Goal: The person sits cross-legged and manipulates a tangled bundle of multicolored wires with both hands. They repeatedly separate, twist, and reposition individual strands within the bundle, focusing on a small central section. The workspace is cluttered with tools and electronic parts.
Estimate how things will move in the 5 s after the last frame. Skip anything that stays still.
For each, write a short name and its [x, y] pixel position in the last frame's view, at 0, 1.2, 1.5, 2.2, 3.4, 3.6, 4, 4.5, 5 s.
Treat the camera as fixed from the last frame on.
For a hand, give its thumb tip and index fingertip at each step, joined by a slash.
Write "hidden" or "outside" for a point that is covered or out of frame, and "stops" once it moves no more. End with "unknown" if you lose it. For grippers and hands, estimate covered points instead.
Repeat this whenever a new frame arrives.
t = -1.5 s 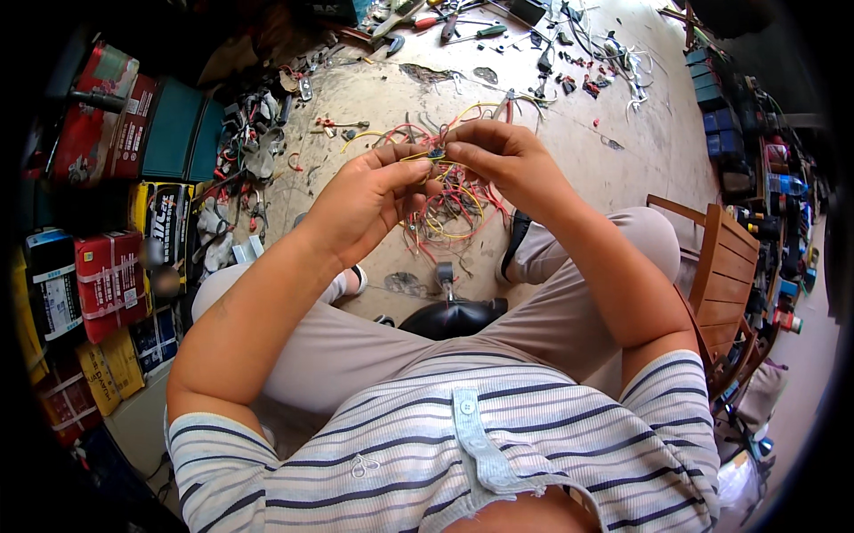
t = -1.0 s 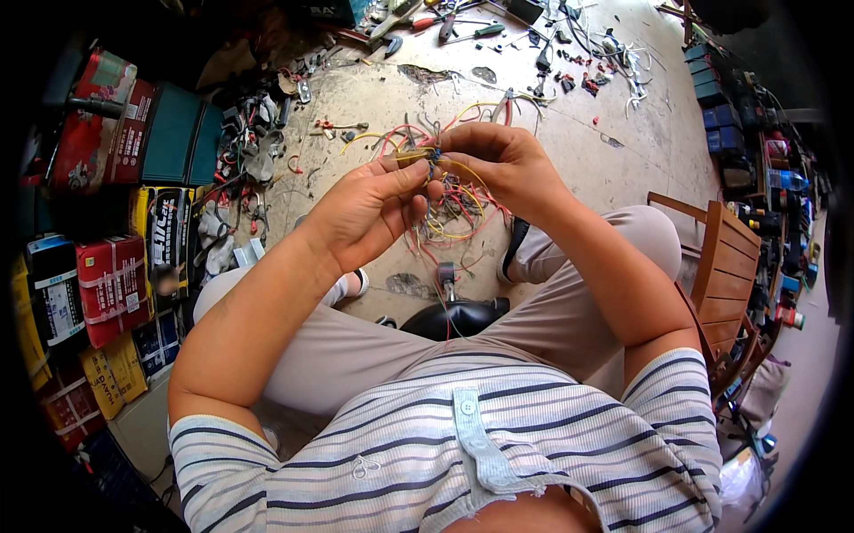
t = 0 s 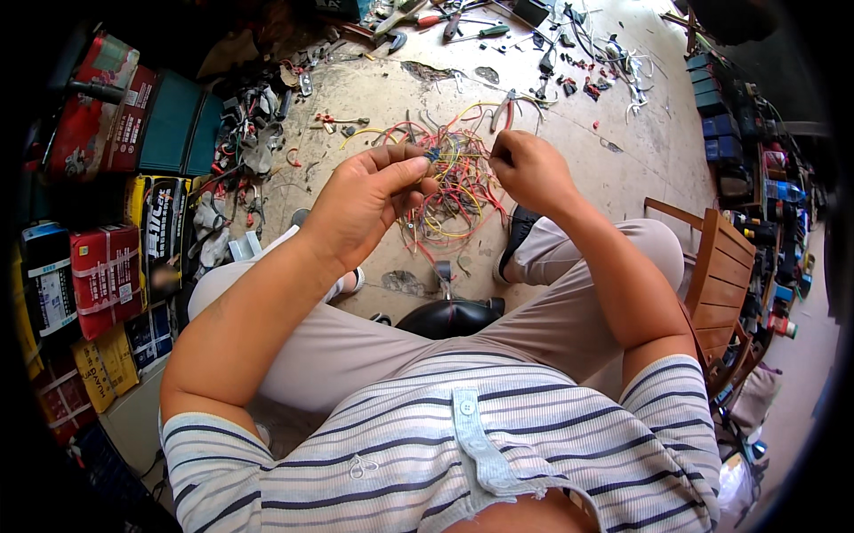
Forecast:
small twisted bundle of multicolored wires: [432, 156] [439, 160] [438, 164] [437, 164] [410, 142] [409, 139] [415, 135] [423, 141] [425, 146]
left hand: [419, 161]/[425, 156] [430, 170]/[428, 158] [433, 174]/[434, 162] [422, 165]/[433, 167] [404, 142]/[410, 146] [400, 140]/[408, 141] [410, 147]/[412, 139] [415, 152]/[417, 146] [418, 156]/[418, 150]
right hand: [498, 158]/[502, 157] [453, 165]/[445, 163] [452, 166]/[447, 163] [451, 167]/[448, 160] [483, 123]/[459, 117] [471, 125]/[444, 137] [458, 137]/[449, 150] [461, 134]/[456, 143] [450, 149]/[453, 147]

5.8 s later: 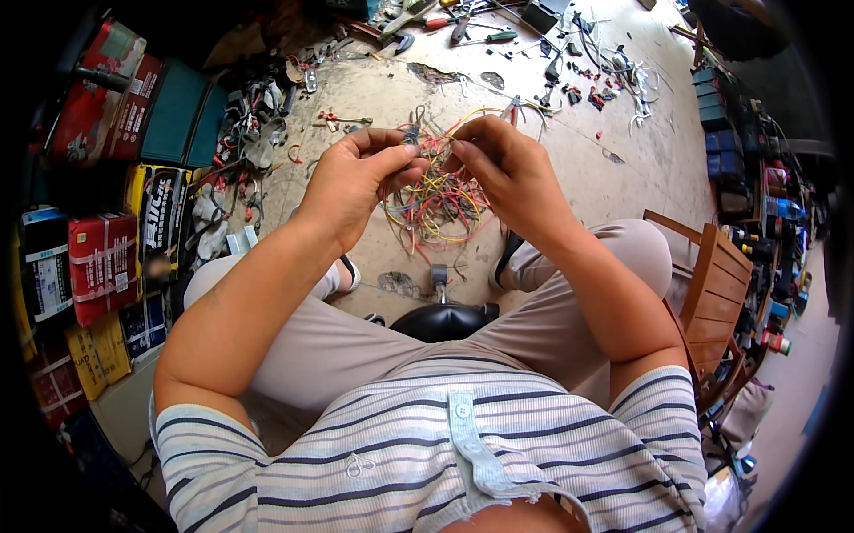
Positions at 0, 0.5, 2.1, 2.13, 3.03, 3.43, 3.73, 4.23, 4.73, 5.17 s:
small twisted bundle of multicolored wires: [412, 137] [426, 148] [433, 149] [433, 148] [440, 154] [439, 155] [438, 159] [443, 167] [443, 171] [446, 180]
left hand: [409, 147]/[408, 143] [421, 157]/[418, 151] [426, 165]/[426, 156] [426, 165]/[426, 156] [432, 169]/[430, 154] [435, 170]/[435, 156] [436, 171]/[436, 162] [433, 173]/[439, 167] [434, 183]/[439, 169] [435, 189]/[439, 178]
right hand: [459, 148]/[454, 148] [449, 153]/[453, 153] [448, 155]/[455, 158] [448, 155]/[456, 158] [454, 154]/[463, 144] [454, 156]/[469, 141] [455, 156]/[461, 139] [457, 154]/[442, 159] [458, 164]/[454, 169] [453, 169]/[461, 180]

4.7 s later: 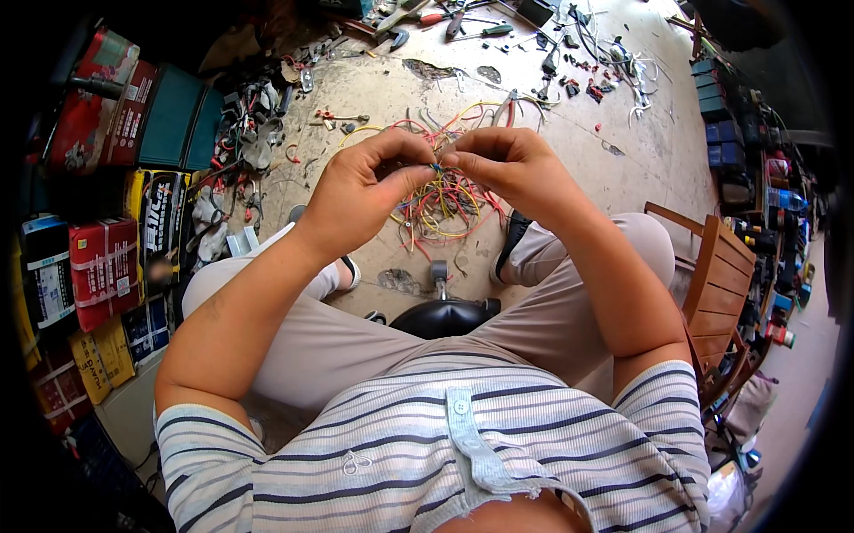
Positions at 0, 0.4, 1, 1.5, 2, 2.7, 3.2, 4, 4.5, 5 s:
small twisted bundle of multicolored wires: [436, 167] [439, 175] [450, 185] [456, 195] [442, 177] [439, 169] [445, 180] [439, 181] [421, 162] [421, 158]
left hand: [427, 178]/[431, 165] [428, 185]/[431, 173] [438, 191]/[444, 187] [439, 198]/[449, 198] [426, 184]/[435, 181] [423, 177]/[437, 175] [431, 188]/[443, 185] [423, 193]/[435, 190] [405, 169]/[416, 163] [409, 170]/[410, 163]
right hand: [451, 159]/[447, 164] [445, 164]/[455, 175] [454, 139]/[460, 139] [458, 118]/[465, 117] [458, 118]/[462, 120] [445, 144]/[432, 150] [428, 157]/[424, 157] [433, 146]/[426, 150] [440, 139]/[433, 135] [443, 145]/[444, 144]

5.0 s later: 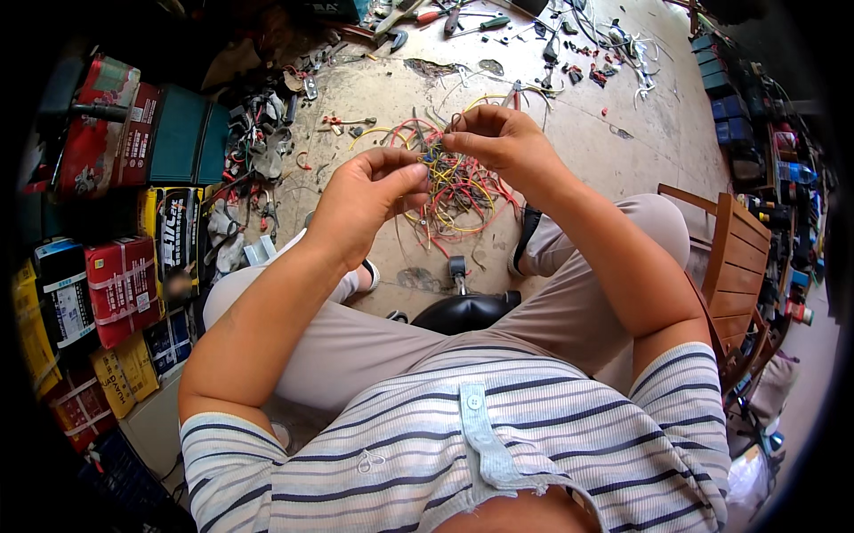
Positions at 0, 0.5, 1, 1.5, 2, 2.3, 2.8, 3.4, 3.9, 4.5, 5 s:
small twisted bundle of multicolored wires: [430, 155] [429, 149] [426, 143] [416, 141] [423, 147] [423, 148] [412, 134] stops
left hand: [419, 168]/[420, 161] [424, 170]/[416, 150] [418, 160]/[420, 147] [411, 154]/[410, 142] [415, 159]/[409, 150] [416, 161]/[414, 155] [404, 147]/[402, 142] [405, 147]/[407, 146] [399, 144]/[402, 143] stops
right hand: [450, 141]/[452, 140] [449, 133]/[448, 137] [445, 130]/[447, 134] [443, 138]/[450, 103] [444, 142]/[443, 114] [443, 145]/[443, 120] [436, 145]/[434, 139] [431, 135]/[423, 137] [488, 69]/[468, 68] [458, 118]/[450, 127] [448, 141]/[445, 148]

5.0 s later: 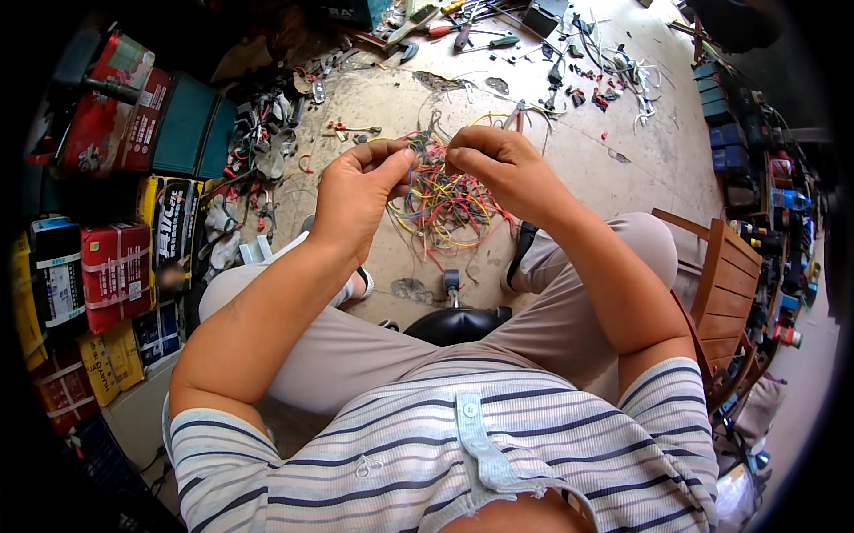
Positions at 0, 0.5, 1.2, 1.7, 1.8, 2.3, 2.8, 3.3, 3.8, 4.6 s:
small twisted bundle of multicolored wires: [420, 144] [425, 147] [424, 147] [427, 148] [426, 149] [435, 153] [434, 157] stops
left hand: [409, 154]/[411, 150] [414, 159]/[415, 153] [415, 159]/[413, 152] [417, 160]/[414, 153] [416, 159]/[414, 153] [421, 164]/[428, 152] [429, 173]/[428, 144] stops

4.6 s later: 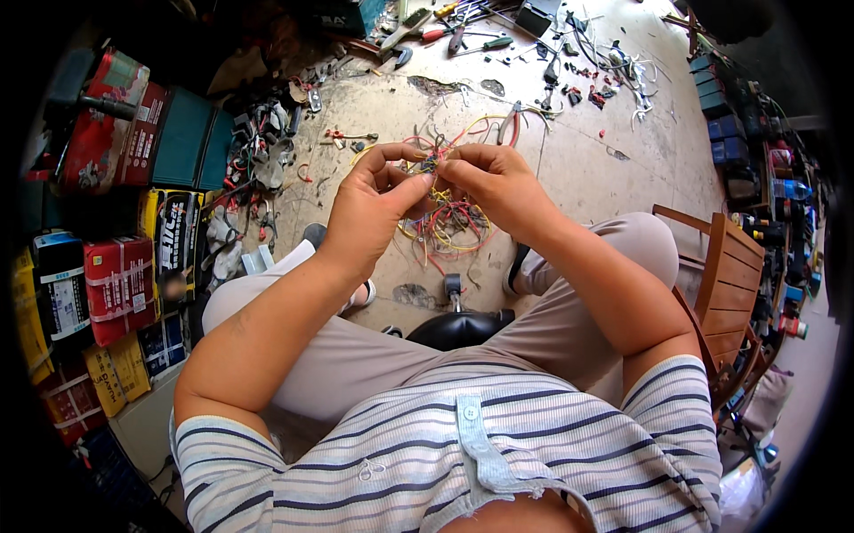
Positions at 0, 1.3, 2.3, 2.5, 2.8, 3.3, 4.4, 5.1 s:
small twisted bundle of multicolored wires: [426, 167] [429, 167] [432, 160] [438, 168] [437, 172] [456, 192] [442, 176] [435, 167]
left hand: [425, 180]/[422, 156] [424, 180]/[425, 160] [423, 172]/[423, 155] [421, 173]/[424, 158] [418, 177]/[426, 163] [437, 200]/[446, 186] [430, 184]/[432, 170] [428, 174]/[428, 172]
right hand: [442, 168]/[440, 182] [445, 165]/[440, 184] [454, 142]/[448, 155] [464, 138]/[447, 147] [458, 157]/[446, 160] [474, 137]/[474, 140] [456, 157]/[450, 170] [468, 146]/[473, 141]

